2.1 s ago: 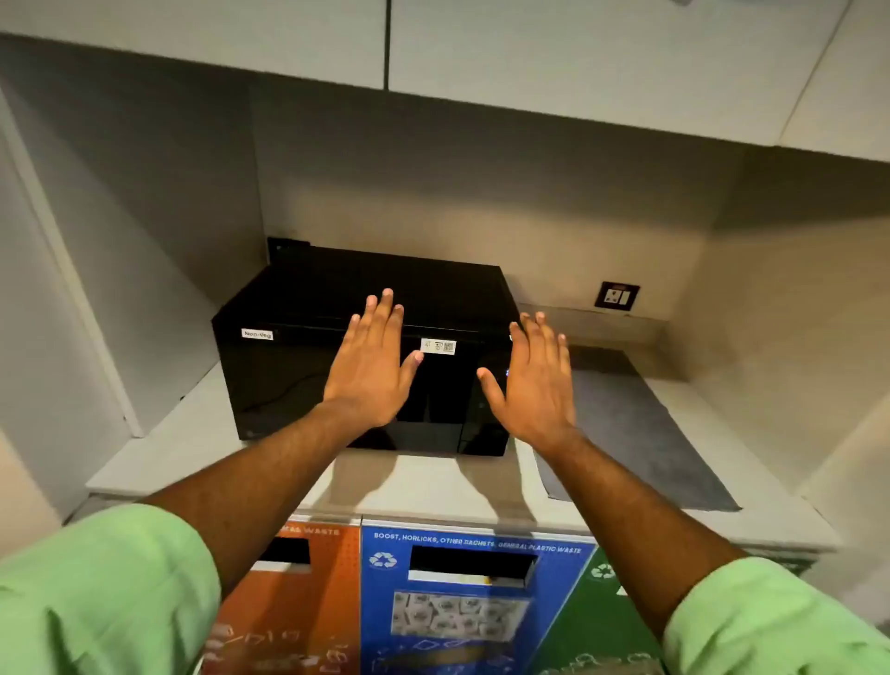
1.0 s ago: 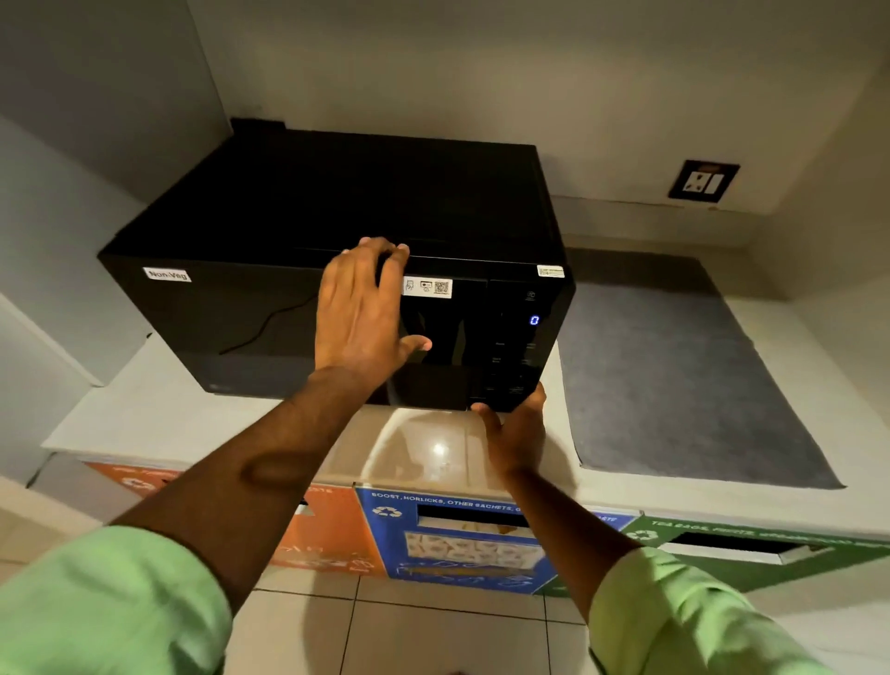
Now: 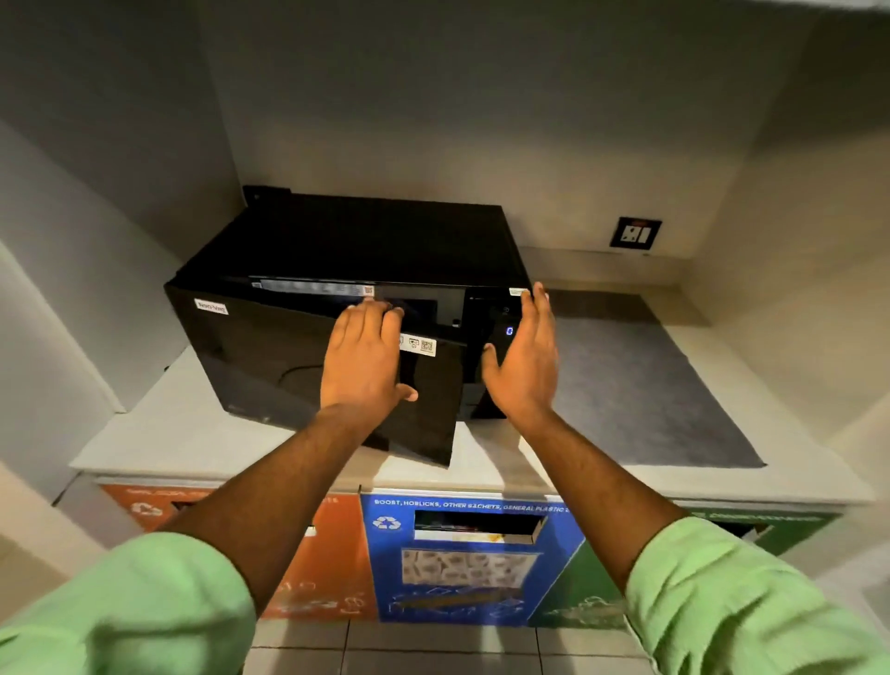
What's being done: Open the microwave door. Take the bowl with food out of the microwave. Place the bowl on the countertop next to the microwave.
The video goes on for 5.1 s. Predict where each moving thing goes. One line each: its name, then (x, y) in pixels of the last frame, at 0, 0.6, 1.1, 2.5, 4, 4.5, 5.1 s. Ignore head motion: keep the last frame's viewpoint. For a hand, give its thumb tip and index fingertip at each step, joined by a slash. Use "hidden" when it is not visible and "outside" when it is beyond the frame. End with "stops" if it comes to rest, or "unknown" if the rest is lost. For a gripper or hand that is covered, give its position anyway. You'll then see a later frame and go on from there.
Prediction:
black microwave door: (323, 370) (254, 440) (147, 482) (107, 451) stops
glass bowl of yellow food: hidden (345, 347) (345, 347) (345, 347) (355, 371) (400, 416) (551, 412)
left hand: (416, 404)/(391, 318) (282, 370)/(285, 364) (225, 394)/(141, 343) (322, 378)/(295, 360) (321, 353)/(338, 346) (359, 383)/(379, 377) (517, 379)/(532, 373)
right hand: (488, 346)/(524, 293) (476, 362)/(502, 292) (482, 370)/(500, 292) (373, 379)/(398, 347) (382, 348)/(370, 339) (435, 387)/(419, 375) (582, 387)/(565, 376)

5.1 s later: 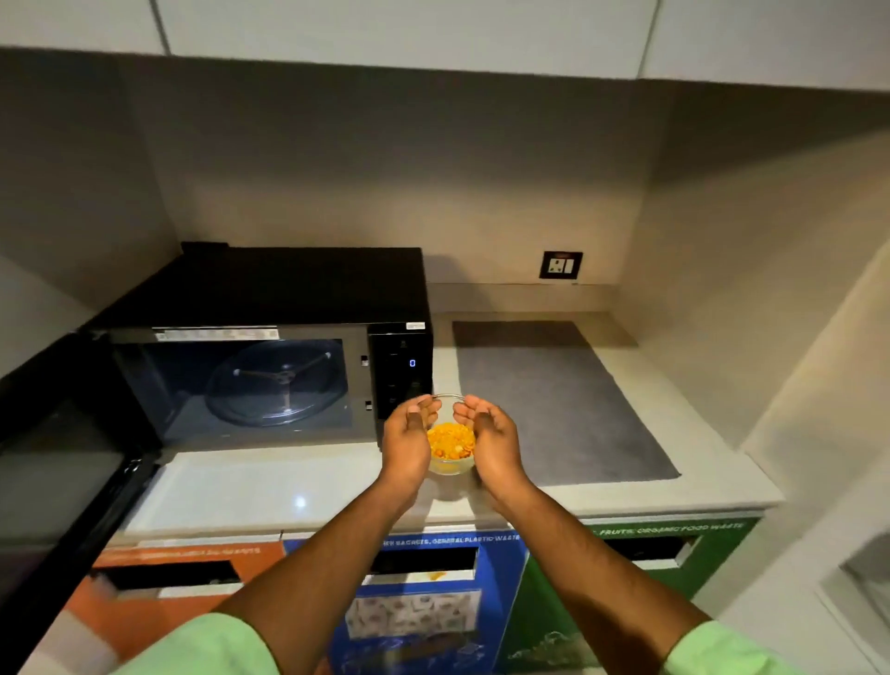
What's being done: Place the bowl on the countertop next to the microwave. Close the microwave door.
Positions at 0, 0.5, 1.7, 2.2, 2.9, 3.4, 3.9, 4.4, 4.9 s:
black microwave door: (42, 473) (42, 473) (42, 473) (42, 473) (42, 473) (42, 473) outside (16, 548) (156, 486)
glass bowl of yellow food: (451, 437) (523, 423) (553, 395) stops
left hand: (412, 408)/(431, 400) (501, 405)/(504, 406) (540, 386)/(538, 381) (532, 408)/(511, 399) (411, 427)/(391, 404) (130, 431)/(102, 390) outside outside (201, 448)/(194, 392)
right hand: (479, 411)/(461, 401) (554, 398)/(538, 397) (576, 398)/(569, 392) (566, 420)/(562, 424) (442, 419)/(442, 398) (363, 355)/(367, 313) (391, 356)/(379, 309) stops

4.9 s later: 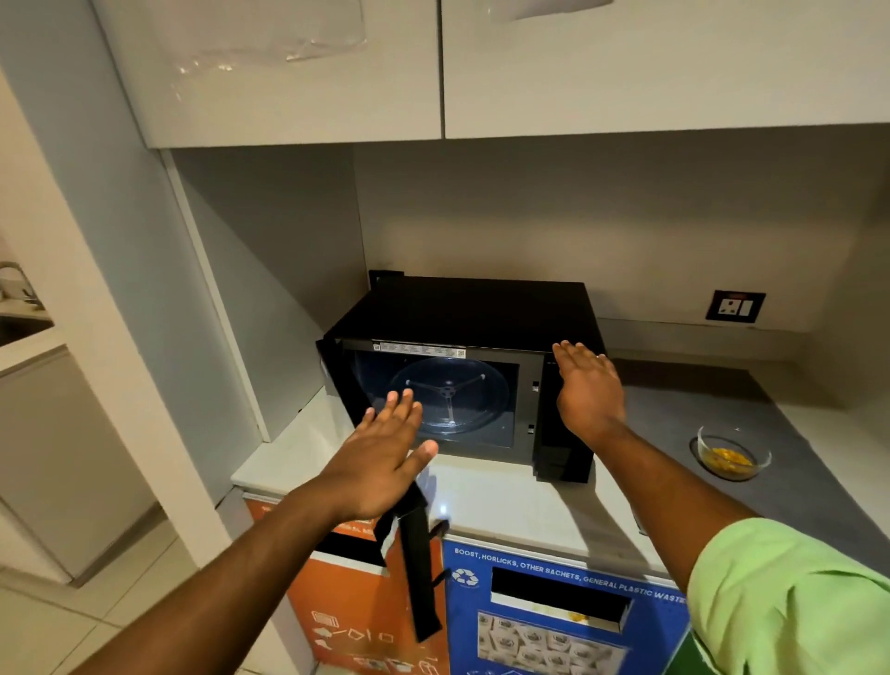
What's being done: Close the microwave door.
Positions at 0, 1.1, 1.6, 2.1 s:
black microwave door: (378, 466) (431, 410) stops
left hand: (435, 441)/(424, 395) (529, 354)/(523, 331) (525, 356)/(522, 330) (523, 378)/(519, 343)
right hand: (571, 387)/(561, 341) (547, 369)/(556, 340) (546, 365)/(555, 347) (543, 388)/(559, 344)

